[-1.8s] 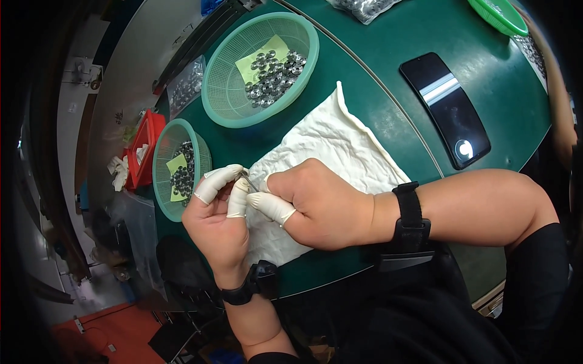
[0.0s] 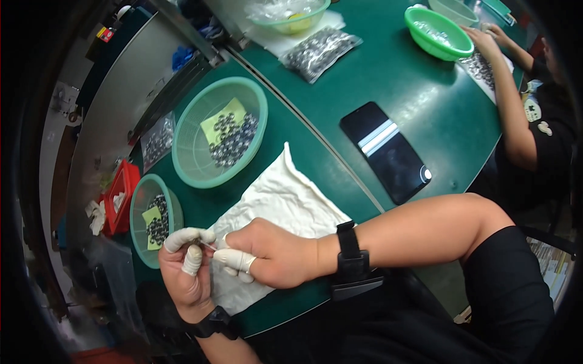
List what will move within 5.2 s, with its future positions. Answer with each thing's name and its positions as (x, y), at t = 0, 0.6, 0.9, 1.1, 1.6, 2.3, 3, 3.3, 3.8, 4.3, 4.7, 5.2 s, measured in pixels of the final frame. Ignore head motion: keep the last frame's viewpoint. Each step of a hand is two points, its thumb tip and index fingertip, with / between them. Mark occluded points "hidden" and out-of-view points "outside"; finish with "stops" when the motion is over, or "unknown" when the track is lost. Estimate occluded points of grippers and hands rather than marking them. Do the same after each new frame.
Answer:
thin metal pin tool: (210, 247) (210, 256) (209, 262) (210, 259) (213, 260) (212, 261) (212, 261) (212, 258) (204, 258) (208, 255) (209, 255) (211, 263)
small round metal part: (198, 241) (198, 253) (200, 259) (201, 255) (198, 259) (193, 265) (203, 262) (200, 254) (195, 258) (194, 257) (194, 255) hidden
left hand: (197, 246)/(195, 228) (198, 266)/(198, 246) (195, 263)/(197, 250) (196, 256)/(197, 247) (203, 257)/(202, 246) (188, 262)/(195, 257) (213, 268)/(202, 249) (205, 264)/(200, 244) (199, 268)/(198, 248) (205, 257)/(201, 246) (192, 275)/(196, 241) (197, 259)/(199, 249)
right hand: (222, 256)/(237, 267) (220, 262)/(247, 279) (218, 265)/(242, 281) (219, 265)/(240, 277) (221, 262)/(242, 276) (220, 278)/(234, 277) (222, 262)/(244, 282) (225, 267)/(246, 279) (216, 261)/(237, 280) (218, 258)/(236, 279) (220, 256)/(241, 277) (217, 276)/(228, 274)

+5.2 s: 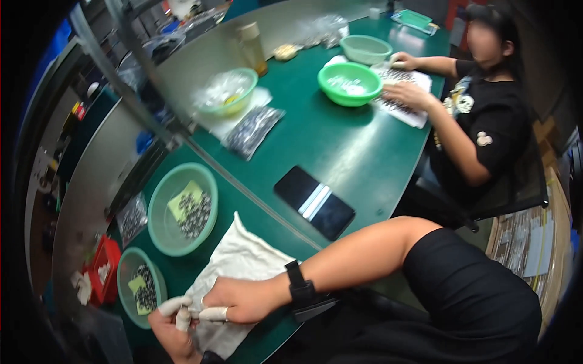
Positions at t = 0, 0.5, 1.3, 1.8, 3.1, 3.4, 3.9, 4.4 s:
thin metal pin tool: (195, 313) (192, 307) (193, 306) (195, 303) (200, 305) (195, 301) (197, 308) (194, 300)
left hand: (183, 313)/(184, 307) (184, 310)/(184, 300) (185, 308)/(186, 302) (187, 302)/(186, 298) (195, 301)/(194, 295) (196, 305)/(188, 295) (193, 305)/(190, 295) (190, 306)/(185, 296)
right hand: (201, 321)/(211, 322) (199, 307)/(219, 318) (197, 305)/(220, 316) (199, 302)/(224, 314) (205, 309)/(223, 315) (202, 300)/(221, 313) (204, 311)/(221, 316) (198, 298)/(220, 313)

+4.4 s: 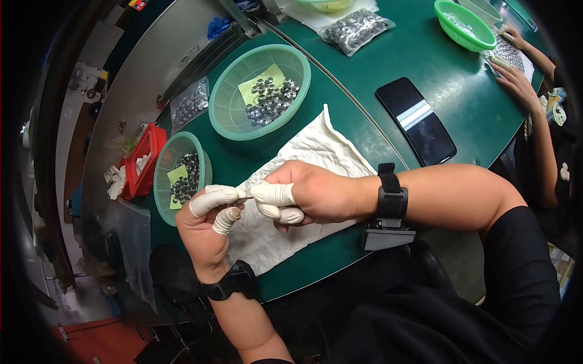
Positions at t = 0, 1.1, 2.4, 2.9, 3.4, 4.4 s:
left hand: (239, 205)/(236, 191) (242, 208)/(236, 190) (251, 209)/(245, 188) (254, 211)/(246, 190) (253, 211)/(246, 193) (215, 180)/(214, 170)

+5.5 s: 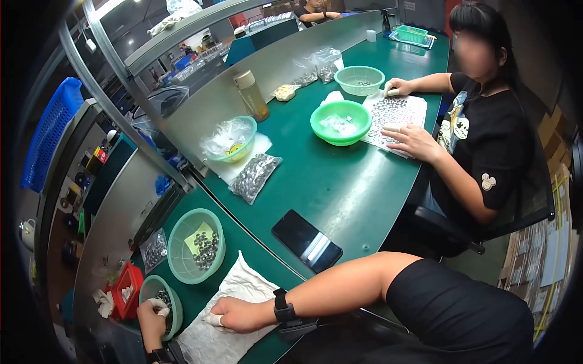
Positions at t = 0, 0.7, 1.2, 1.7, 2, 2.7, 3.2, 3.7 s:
left hand: (164, 312)/(162, 309) (187, 309)/(185, 299) (201, 311)/(198, 302) (206, 311)/(204, 304) stops
right hand: (205, 319)/(226, 328) (209, 312)/(213, 315) (215, 317)/(226, 327) (215, 318)/(228, 327) (217, 319)/(232, 325) (216, 318)/(231, 325) (216, 320)/(232, 327) (219, 319)/(236, 323)

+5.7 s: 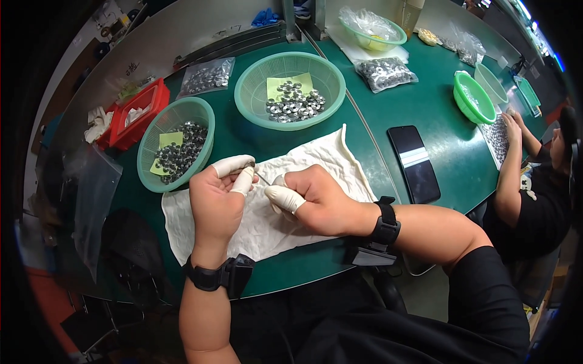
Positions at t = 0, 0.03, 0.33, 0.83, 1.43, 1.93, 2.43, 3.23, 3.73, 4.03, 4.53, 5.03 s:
thin metal pin tool: (264, 180) (264, 178) (265, 178) (265, 179) (265, 179) (259, 177) (261, 176) (257, 190) (257, 196) (259, 197) (255, 189) (258, 192)
small round metal part: (251, 166) (252, 166) (255, 169) (257, 172) (256, 170) (261, 102) hidden hidden hidden hidden hidden hidden
small round metal part: hidden hidden hidden hidden hidden hidden hidden (235, 184) (244, 190) (250, 189) (240, 181) (241, 187)
left hand: (250, 173)/(251, 158) (250, 173)/(252, 159) (253, 178)/(256, 163) (255, 180)/(259, 167) (252, 178)/(253, 164) (254, 109)/(255, 94) (194, 156)/(198, 142) (233, 189)/(235, 178) (243, 198)/(242, 183) (246, 198)/(244, 178) (240, 189)/(234, 171) (241, 197)/(237, 178)

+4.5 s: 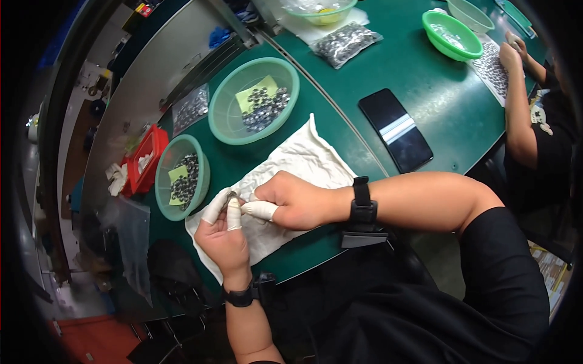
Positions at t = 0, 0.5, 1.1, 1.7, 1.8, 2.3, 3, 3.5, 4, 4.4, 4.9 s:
thin metal pin tool: (241, 200) (243, 202) (245, 203) (243, 206) (246, 204) (246, 206) (244, 208) (241, 216) (243, 202) (245, 191) (250, 192)
left hand: (234, 202)/(226, 188) (239, 207)/(232, 192) (243, 210)/(234, 194) (238, 208)/(230, 194) (240, 208)/(233, 195) (242, 209)/(234, 195) (238, 209)/(229, 194) (223, 169)/(221, 158) (240, 219)/(243, 207) (214, 219)/(210, 209) (181, 189)/(177, 183)
right hand: (251, 213)/(268, 218) (249, 212)/(269, 216) (252, 213)/(272, 215) (250, 217)/(271, 221) (250, 215)/(270, 218) (257, 216)/(268, 219) (251, 218)/(269, 221) (254, 227)/(270, 229) (249, 207)/(267, 227) (252, 201)/(258, 218) (256, 199)/(260, 217)

